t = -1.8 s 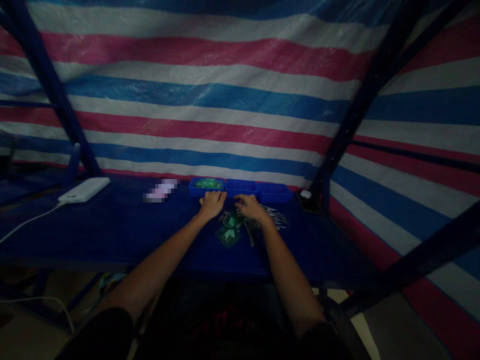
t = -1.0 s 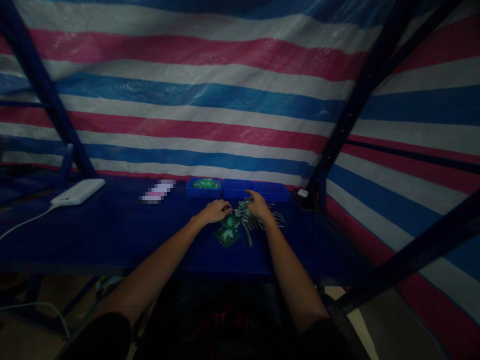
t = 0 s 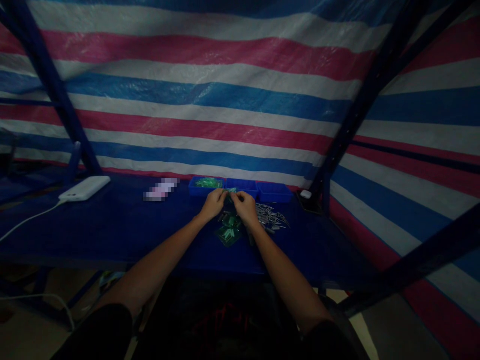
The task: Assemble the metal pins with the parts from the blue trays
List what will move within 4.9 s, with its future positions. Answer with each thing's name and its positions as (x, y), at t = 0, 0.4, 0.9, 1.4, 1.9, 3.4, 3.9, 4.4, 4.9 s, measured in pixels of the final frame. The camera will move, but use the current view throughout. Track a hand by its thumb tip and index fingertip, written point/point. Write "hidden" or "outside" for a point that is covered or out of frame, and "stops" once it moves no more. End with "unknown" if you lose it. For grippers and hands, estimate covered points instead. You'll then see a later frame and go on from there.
small green plastic parts bag: (230, 197) (238, 194) (232, 192) (230, 196) (235, 197) (242, 192) (243, 192) (237, 195) (235, 197)
left hand: (228, 193)/(229, 198) (229, 201)/(238, 197) (220, 183)/(230, 198) (227, 190)/(225, 197) (232, 197)/(232, 194) (220, 346)/(228, 352) unknown
right hand: (234, 193)/(232, 201) (244, 190)/(241, 197) (238, 194)/(235, 194) (235, 199)/(230, 195) (242, 190)/(241, 193) (248, 196)/(246, 192) (249, 197)/(246, 193) (244, 196)/(240, 193) (243, 195)/(234, 195)

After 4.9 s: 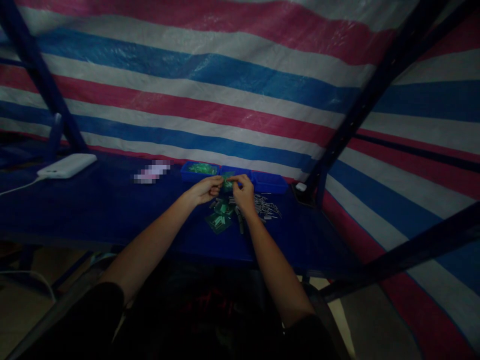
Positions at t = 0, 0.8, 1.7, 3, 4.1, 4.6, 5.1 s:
small green plastic parts bag: (227, 184) (230, 174) (229, 179) (235, 180) (231, 179) (223, 185) (228, 185)
left hand: (225, 183)/(222, 183) (222, 183)/(229, 182) (225, 181)/(230, 180) (224, 187)/(235, 180) (226, 183)/(233, 180) (221, 175)/(223, 185) (228, 189)/(232, 185)
right hand: (236, 183)/(227, 182) (234, 181)/(233, 179) (237, 175)/(231, 187) (240, 178)/(238, 181) (237, 175)/(230, 183) (228, 189)/(221, 178) (235, 177)/(231, 191)

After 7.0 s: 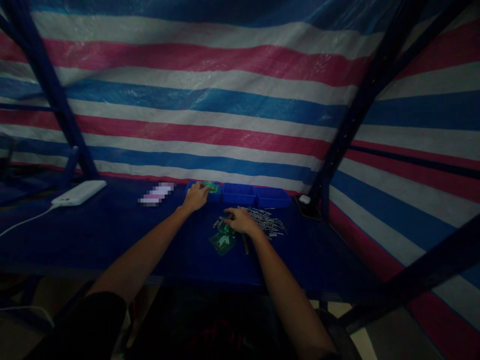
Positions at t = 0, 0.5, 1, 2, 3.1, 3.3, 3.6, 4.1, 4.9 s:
small green plastic parts bag: (226, 227) (232, 211) (232, 204) (224, 205) (224, 198) (226, 203) (230, 201) (222, 204) (229, 201)
left hand: (209, 193)/(211, 191) (226, 203)/(229, 201) (224, 204)/(230, 202) (222, 204)/(222, 204) (219, 202)/(221, 204) (221, 204)/(226, 203) (225, 207)/(228, 204) (223, 200)/(223, 205) (227, 203)/(231, 205)
right hand: (224, 222)/(222, 216) (240, 204)/(236, 202) (239, 195)/(236, 203) (233, 210)/(225, 204) (230, 205)/(228, 204) (234, 196)/(231, 207) (233, 199)/(232, 203) (236, 212)/(227, 200) (232, 205)/(230, 202)

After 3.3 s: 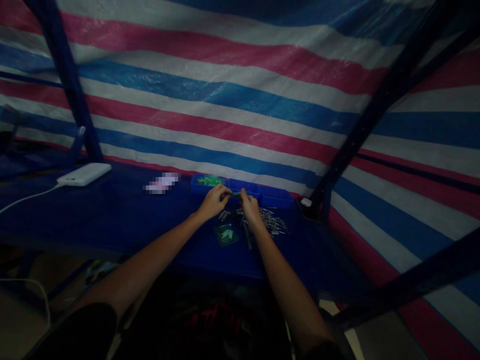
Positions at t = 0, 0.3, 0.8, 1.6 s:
right hand: (241, 189)/(236, 200) (240, 192)/(238, 196) (241, 205)/(233, 192) (239, 198)/(236, 195)

